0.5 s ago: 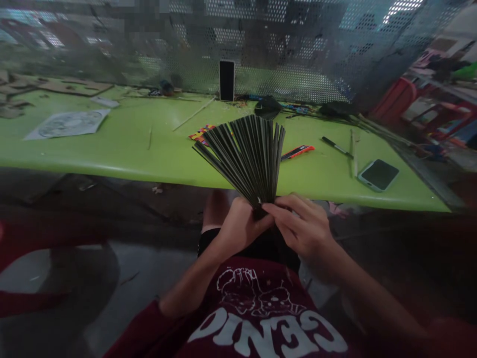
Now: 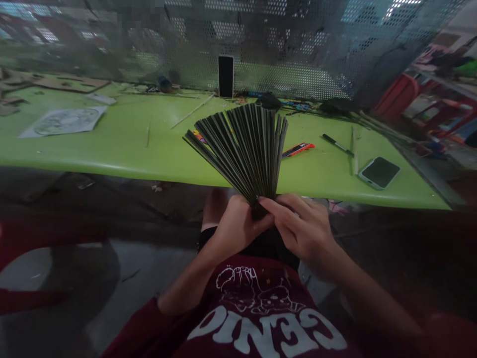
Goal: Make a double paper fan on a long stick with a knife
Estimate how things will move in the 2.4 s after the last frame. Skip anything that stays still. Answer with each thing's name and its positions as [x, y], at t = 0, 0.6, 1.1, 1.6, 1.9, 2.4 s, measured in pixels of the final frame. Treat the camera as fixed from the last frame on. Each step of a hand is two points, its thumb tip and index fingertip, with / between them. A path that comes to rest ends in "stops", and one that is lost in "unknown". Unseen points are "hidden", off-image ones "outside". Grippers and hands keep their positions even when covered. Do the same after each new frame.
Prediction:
dark green pleated leaf fan with stem: [243, 153] [243, 152] [248, 149] [252, 159] [251, 151] [262, 146]
left hand: [279, 212]/[274, 212] [283, 209]/[279, 208] [279, 213]/[272, 217] [289, 214]/[272, 222] [284, 213]/[265, 222] [243, 176]/[233, 184]
right hand: [277, 213]/[258, 200] [270, 201]/[277, 204] [269, 206]/[279, 207] [275, 198]/[283, 200] [279, 203]/[270, 203] [304, 156]/[298, 145]

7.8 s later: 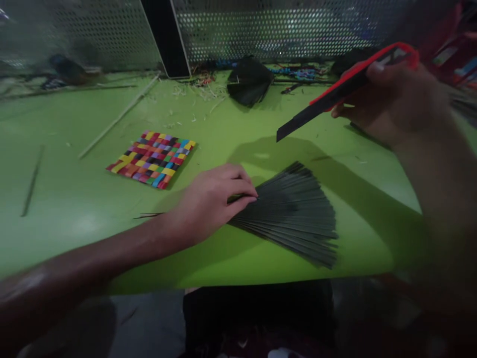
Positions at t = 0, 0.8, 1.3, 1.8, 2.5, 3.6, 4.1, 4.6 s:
dark green pleated leaf fan with stem: [289, 209] [290, 208] [290, 208] [290, 208] [290, 208] [290, 208] [290, 208] [311, 201]
red and black utility knife: [347, 87] [332, 100] [331, 102] [328, 104] [325, 76] [269, 123] [311, 87] [336, 74]
left hand: [254, 196]/[257, 200] [241, 171]/[236, 170] unknown
right hand: [369, 71]/[355, 78] [347, 88]/[345, 90] [344, 87]/[347, 87] [335, 86]/[321, 87] [353, 89]/[373, 70] [296, 122]/[284, 119] [303, 127]/[304, 105] [317, 100]/[323, 94]

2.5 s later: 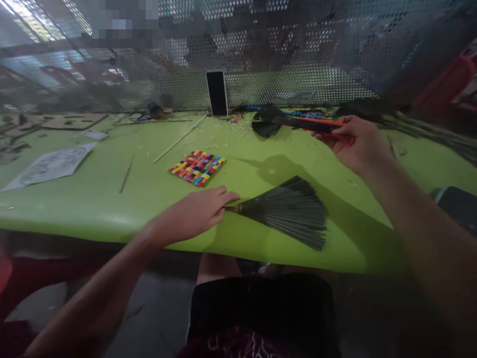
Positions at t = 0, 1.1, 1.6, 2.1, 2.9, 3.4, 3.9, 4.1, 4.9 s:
dark green pleated leaf fan with stem: [287, 209] [287, 209] [287, 209] [300, 207] [256, 125] [258, 125] [258, 121] [261, 121] [260, 128]
red and black utility knife: [313, 125] [271, 152] [299, 134] [316, 126] [296, 147] [307, 143] [315, 137] stops
left hand: [227, 211]/[238, 202] [176, 240]/[170, 247] [133, 354]/[161, 315] [265, 215]/[265, 197] [260, 141]/[271, 151] [277, 172]/[272, 177] [272, 172]/[273, 172] [274, 163]/[268, 165] [263, 167]/[265, 170]
right hand: [333, 134]/[343, 124] [287, 152]/[280, 150] [295, 155]/[295, 142] [305, 140]/[310, 136] [280, 157]/[286, 154] [282, 164]/[287, 154] [286, 158]/[291, 150] [284, 159]/[287, 152] [283, 160]/[286, 155]

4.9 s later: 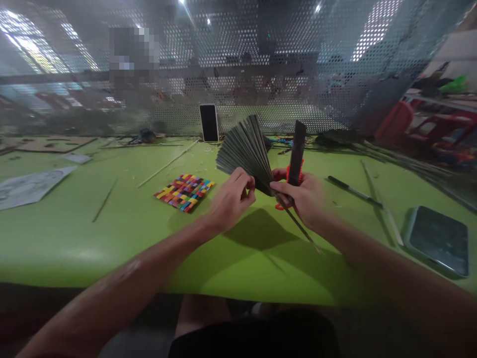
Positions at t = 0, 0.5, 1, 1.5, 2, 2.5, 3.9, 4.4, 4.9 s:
dark green pleated leaf fan with stem: [246, 154] [260, 146] [218, 165] [188, 162] [190, 157] [192, 157] [228, 218] [239, 235] [240, 240]
red and black utility knife: [296, 162] [310, 153] [286, 163] [263, 178] [261, 176] [261, 177] [295, 156] [282, 177] [279, 182]
left hand: [250, 190]/[253, 193] [264, 203]/[259, 212] [258, 181]/[264, 187] [238, 162]/[240, 164] stops
right hand: [269, 183]/[272, 179] [282, 170]/[285, 165] [274, 175]/[274, 167] [257, 182]/[264, 192] [258, 183]/[264, 188] [259, 182]/[265, 186] [278, 136]/[285, 150] [277, 175]/[279, 181] [274, 181]/[274, 186]

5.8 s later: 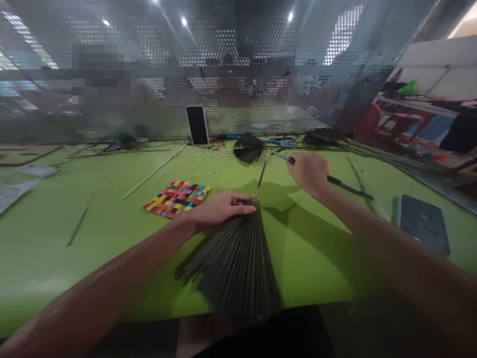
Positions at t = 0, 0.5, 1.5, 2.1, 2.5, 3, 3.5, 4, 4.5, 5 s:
dark green pleated leaf fan with stem: [238, 261] [240, 264] [236, 254] [234, 278] [227, 254] [234, 255] [230, 261] [226, 258] stops
red and black utility knife: [297, 162] [280, 182] [277, 185] [307, 169] [283, 180] [274, 184] [276, 182] [277, 179] [282, 173] [287, 169]
left hand: [260, 209]/[261, 211] [259, 210]/[256, 214] [253, 205]/[257, 206] [260, 221]/[261, 223] [249, 206]/[256, 204] [253, 202]/[260, 199] [253, 202]/[257, 199] [252, 202]/[256, 199] [253, 203]/[262, 199] [256, 208]/[262, 206]
right hand: [291, 162]/[292, 165] [273, 183]/[273, 188] [272, 183]/[271, 189] [297, 166]/[298, 170] [277, 178]/[277, 183] [270, 183]/[271, 188] [272, 179]/[272, 184] [273, 175]/[271, 180] [278, 170]/[276, 176] [285, 167]/[281, 171]

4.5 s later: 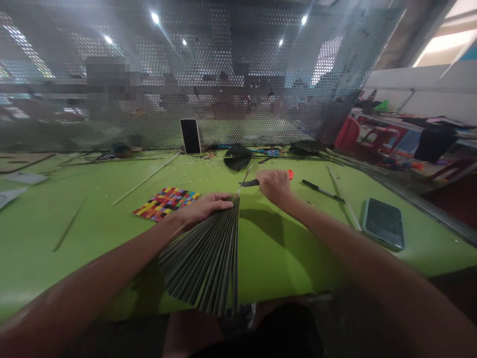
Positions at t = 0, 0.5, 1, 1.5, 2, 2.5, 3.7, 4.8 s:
dark green pleated leaf fan with stem: [209, 256] [208, 258] [204, 271] [210, 256] [206, 278] [208, 258] [211, 267] [180, 251]
red and black utility knife: [266, 180] [271, 176] [298, 163] [262, 190] [276, 177] [265, 187] [264, 171] [249, 183]
left hand: [236, 206]/[245, 202] [238, 210]/[245, 209] [238, 224]/[243, 225] [236, 211]/[238, 212] [242, 227]/[240, 229] [236, 211]/[238, 212] [233, 190]/[257, 207] [231, 182]/[223, 201]
right hand: [262, 177]/[261, 182] [269, 175]/[266, 178] [290, 161]/[291, 163] [257, 188]/[258, 194] [268, 177]/[270, 180] [261, 183]/[263, 187] [245, 166]/[258, 176] [244, 178]/[250, 187]

